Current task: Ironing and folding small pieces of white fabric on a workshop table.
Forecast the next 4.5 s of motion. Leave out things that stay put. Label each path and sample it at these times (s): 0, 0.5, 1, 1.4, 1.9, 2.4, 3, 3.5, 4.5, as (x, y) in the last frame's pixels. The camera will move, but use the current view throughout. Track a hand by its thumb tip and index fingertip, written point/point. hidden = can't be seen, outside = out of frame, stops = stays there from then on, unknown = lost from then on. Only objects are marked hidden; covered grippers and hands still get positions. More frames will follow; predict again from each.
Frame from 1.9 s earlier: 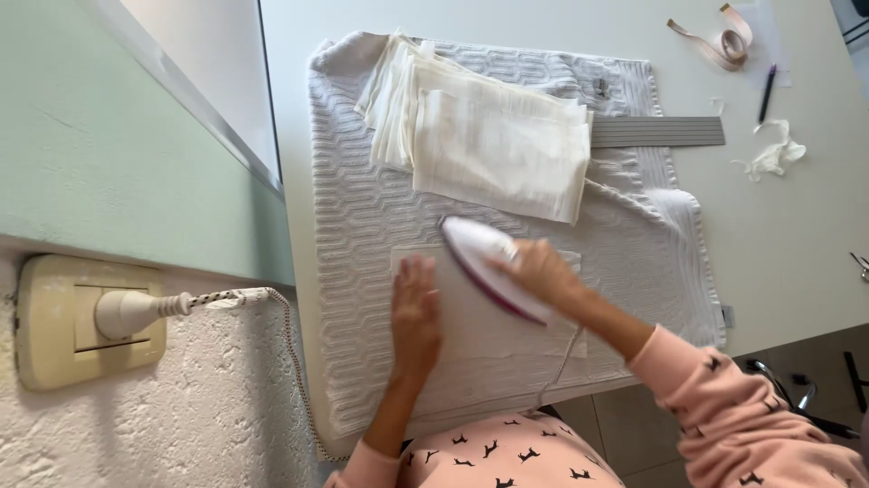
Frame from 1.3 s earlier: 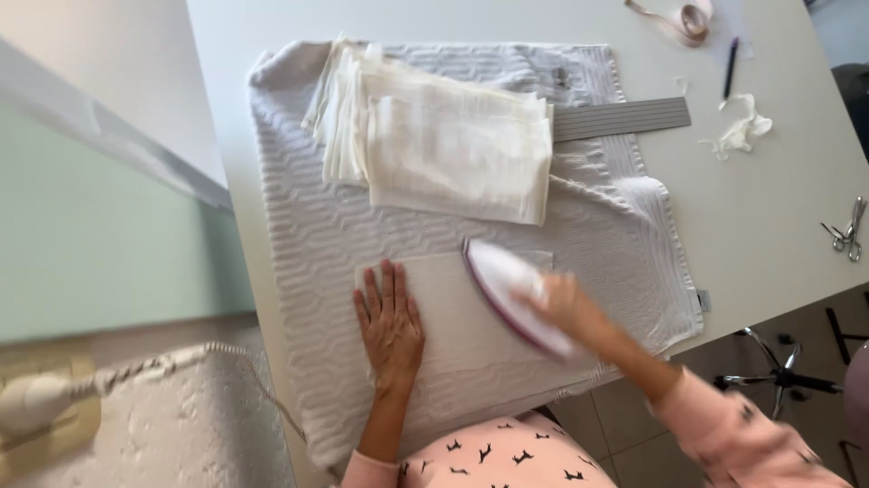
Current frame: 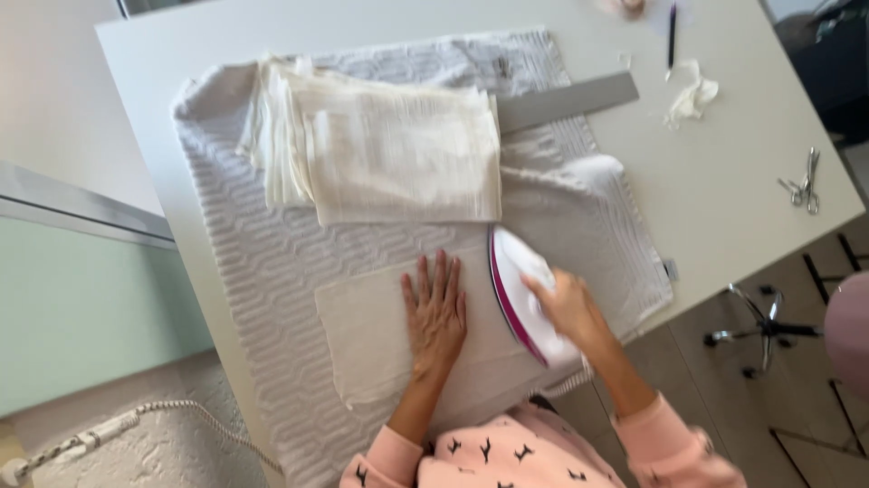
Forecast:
white and magenta iron: (532, 296) (479, 324) (512, 281) (398, 294) (368, 292) (383, 325) (387, 355) (412, 349) (609, 268)
small white fabric rectangle: (424, 325) (432, 320) (429, 319) (432, 322) (432, 322) (432, 322) (432, 322) (432, 322) (441, 315)
left hand: (463, 295)/(457, 261) (398, 308)/(382, 275) (394, 311)/(374, 279) (313, 363)/(275, 338) (271, 403)/(237, 373) (251, 424)/(217, 392) (251, 429)/(218, 394) (274, 405)/(243, 360) (364, 289)/(340, 264)
right hand: (522, 279)/(544, 302) (469, 317)/(486, 329) (504, 275)/(521, 281) (369, 305)/(394, 285) (340, 321)/(363, 300) (354, 355)/(375, 336) (362, 390)/(385, 368) (388, 377)/(409, 350) (604, 250)/(635, 239)

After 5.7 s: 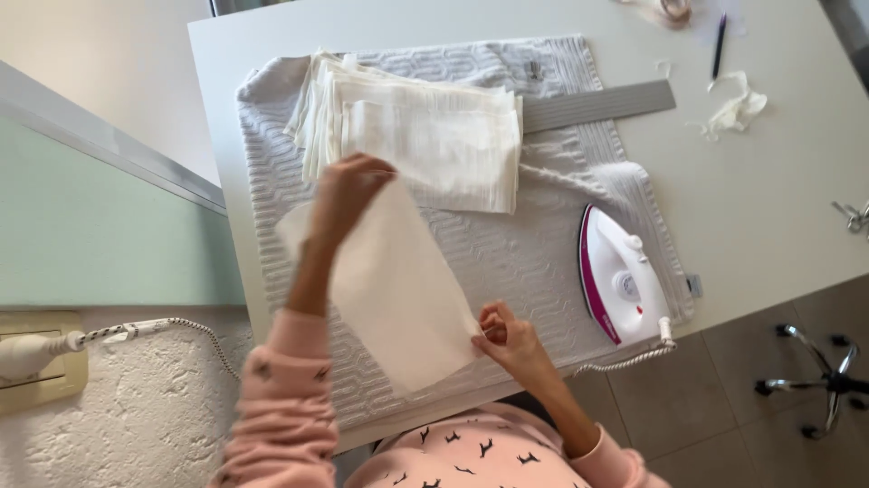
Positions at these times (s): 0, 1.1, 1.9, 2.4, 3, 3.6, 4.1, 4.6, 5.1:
white and magenta iron: (622, 275) (622, 275) (622, 275) (616, 280) (585, 348) (576, 340) (560, 345) (546, 346) (536, 349)
small white fabric rectangle: (390, 282) (420, 280) (417, 278) (415, 277) (417, 274) (418, 274) (419, 275) (423, 269) (429, 272)
left hand: (391, 178)/(393, 172) (423, 388)/(423, 382) (475, 370)/(493, 362) (477, 367)/(494, 360) (474, 364)/(499, 354) (473, 365)/(483, 356) (469, 368)/(467, 355) (448, 378)/(447, 366) (418, 388)/(418, 383)
right hand: (470, 342)/(479, 321) (500, 365)/(498, 360) (498, 359)/(503, 353) (617, 274)/(646, 257) (581, 373)/(598, 356) (566, 368)/(590, 355) (550, 378)/(572, 359) (534, 383)/(555, 363) (523, 387)/(544, 366)

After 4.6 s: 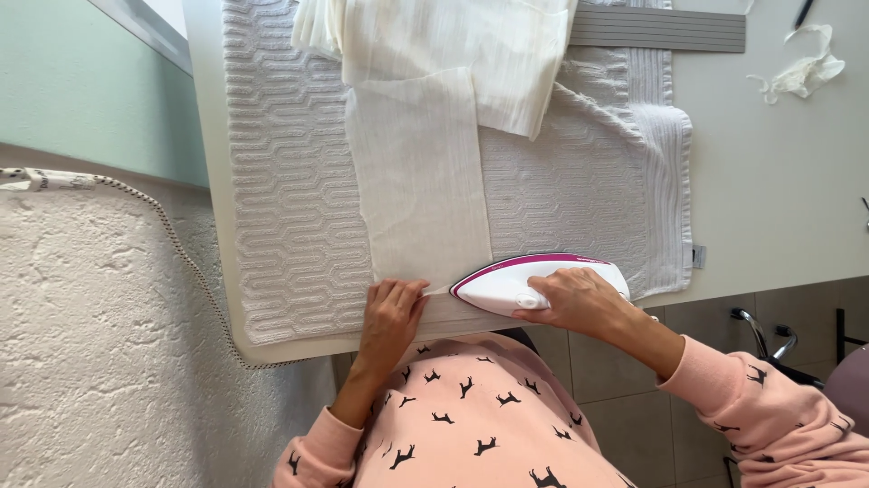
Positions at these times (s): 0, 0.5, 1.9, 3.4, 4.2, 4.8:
white and magenta iron: (535, 286) (523, 288) (449, 299) (469, 293) (422, 290) (422, 291)
left hand: (429, 296)/(430, 285) (397, 300)/(397, 295) (332, 295)/(332, 272) (355, 320)/(363, 299) (308, 300)/(290, 267) (304, 298)/(292, 267)
right hand: (519, 316)/(544, 300) (506, 317)/(531, 301) (423, 330)/(450, 311) (444, 327)/(475, 310) (402, 322)/(430, 301) (400, 321)/(427, 304)

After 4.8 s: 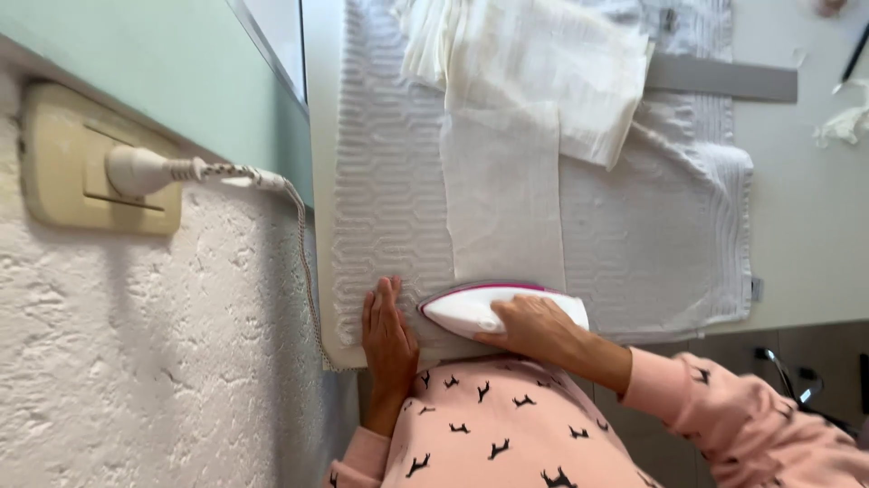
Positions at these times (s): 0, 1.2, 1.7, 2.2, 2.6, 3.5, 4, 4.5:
white and magenta iron: (501, 312) (547, 317) (648, 306) (708, 299) stops
small white fabric rectangle: (504, 206) (504, 206) (504, 206) (497, 212) (492, 221) (468, 254) (520, 256) (539, 256)
left hand: (398, 310)/(390, 279) (409, 302)/(393, 270) (429, 279)/(414, 249) (465, 156)/(434, 136) (477, 145)/(463, 136) (525, 194)/(538, 174) (589, 207)/(589, 199) (639, 211)/(644, 210)
right hand: (480, 340)/(502, 325) (532, 332)/(551, 319) (632, 302)/(657, 313) (603, 188)/(621, 165) (528, 123)/(534, 113) (552, 314)/(557, 310) (595, 303)/(601, 303) (617, 310)/(625, 314)

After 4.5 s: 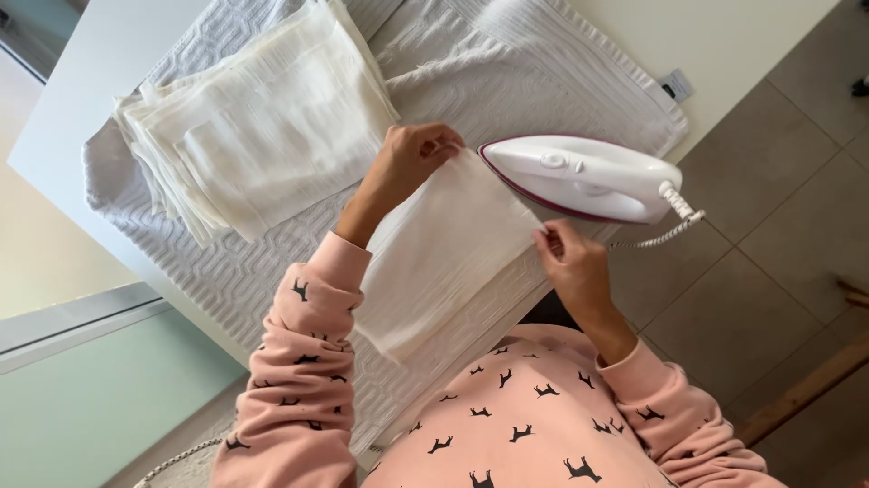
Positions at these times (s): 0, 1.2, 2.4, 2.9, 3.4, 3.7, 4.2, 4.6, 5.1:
white and magenta iron: (584, 178) (584, 178) (584, 178) (584, 178) (586, 162) (592, 187) (599, 281) (582, 264) (556, 247)
small white fabric rectangle: (437, 252) (375, 319) (438, 284) (439, 285) (431, 282) stops
left hand: (459, 152)/(462, 146) (380, 223)/(385, 215) (450, 178)/(455, 182) (511, 216)/(464, 181) (524, 240)/(459, 178) (524, 239)/(457, 181) (520, 226)/(457, 174) (500, 213)/(457, 173) (446, 179)/(454, 173)
right hand: (536, 233)/(545, 230) (471, 313)/(467, 312) (540, 250)/(537, 250) (541, 251)/(537, 250) (575, 190)/(587, 152) (571, 196)/(591, 189) (590, 290)/(613, 291) (568, 275)/(590, 274) (544, 255)/(568, 253)

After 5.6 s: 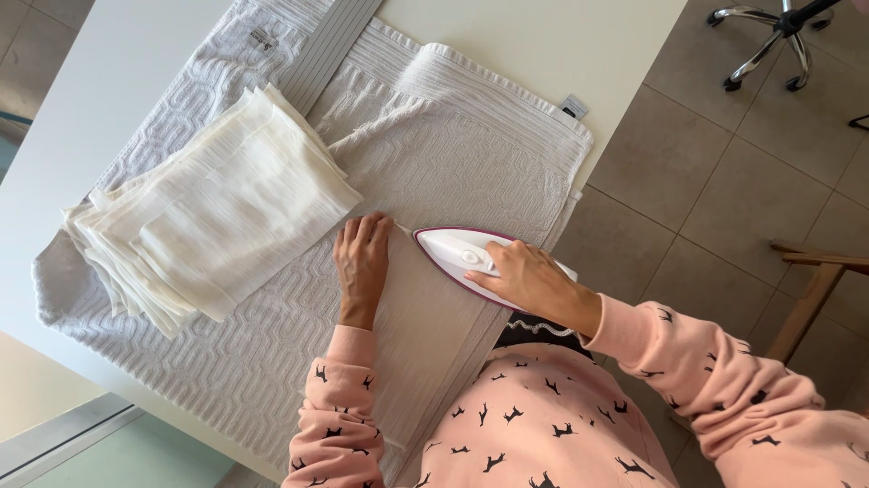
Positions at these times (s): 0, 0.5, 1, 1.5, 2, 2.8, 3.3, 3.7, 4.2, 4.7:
white and magenta iron: (485, 267) (479, 264) (479, 262) (470, 261) (453, 253) (468, 247) (455, 244) stops
small white fabric rectangle: (401, 332) (401, 331) (401, 331) (401, 334) (384, 369) (422, 348) (409, 336) stops
left hand: (383, 225)/(391, 224) (401, 220)/(389, 233) (400, 220)/(388, 235) (384, 226)/(375, 219) (279, 366)/(237, 349) (379, 392)/(331, 398) (376, 373)/(328, 381) stops
right hand: (469, 273)/(495, 268) (462, 270)/(489, 266) (462, 270)/(487, 265) (451, 267)/(476, 261) (430, 260)/(461, 249) (446, 254)/(478, 247) (435, 253)/(467, 250) (438, 261)/(469, 258) (437, 258)/(467, 255) (438, 256)/(465, 249)

